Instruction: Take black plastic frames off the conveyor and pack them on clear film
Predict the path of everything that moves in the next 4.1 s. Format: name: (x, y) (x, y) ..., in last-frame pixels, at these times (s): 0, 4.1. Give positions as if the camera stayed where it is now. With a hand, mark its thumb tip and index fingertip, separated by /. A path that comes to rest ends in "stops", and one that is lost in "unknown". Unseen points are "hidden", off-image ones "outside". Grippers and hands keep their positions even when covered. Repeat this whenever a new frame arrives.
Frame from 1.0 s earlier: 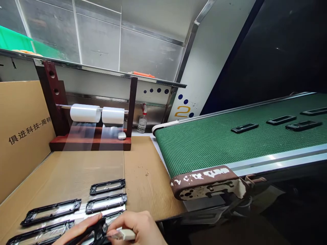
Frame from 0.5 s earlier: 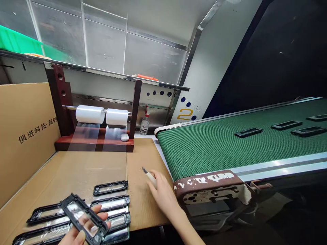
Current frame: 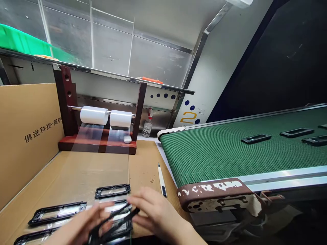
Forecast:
black plastic frame: (113, 223) (106, 225)
right hand: (130, 218)/(125, 204) outside/(136, 211)

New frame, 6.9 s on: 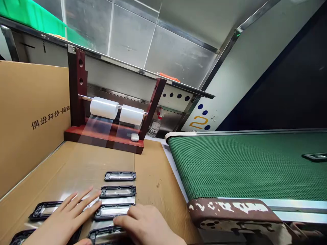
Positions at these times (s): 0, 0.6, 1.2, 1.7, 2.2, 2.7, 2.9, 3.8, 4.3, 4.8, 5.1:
right hand: (120, 228)/(115, 221) (131, 211)/(123, 206) (111, 220)/(109, 218) (111, 223)/(108, 220) (121, 221)/(118, 220) (142, 222)/(137, 218) (151, 221)/(144, 218) (117, 201)/(112, 198) (118, 200)/(113, 198) (119, 200)/(115, 198) (125, 200)/(119, 198)

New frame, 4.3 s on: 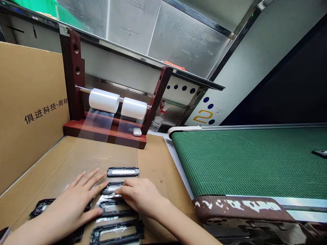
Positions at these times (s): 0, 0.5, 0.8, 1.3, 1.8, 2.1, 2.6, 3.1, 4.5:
white utility knife: hidden hidden hidden (137, 194) (153, 194) hidden hidden hidden hidden
left hand: (99, 203)/(109, 183) (99, 205)/(109, 183) (99, 204)/(108, 182) (99, 202)/(108, 181) (100, 200)/(109, 181) (105, 185)/(112, 169) (105, 182)/(112, 169) stops
right hand: (121, 196)/(116, 193) (123, 195)/(118, 193) (128, 195)/(122, 193) (143, 194)/(137, 192) (158, 191)/(151, 191) (142, 181)/(135, 178) (121, 177)/(116, 175) (130, 176)/(125, 175) (140, 176)/(135, 176)

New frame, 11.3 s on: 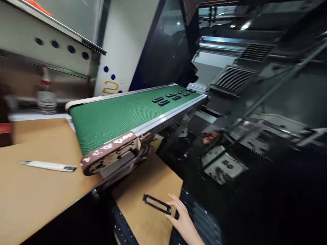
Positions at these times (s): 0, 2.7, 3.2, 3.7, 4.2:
right hand: (166, 214)/(165, 207) outside outside outside outside

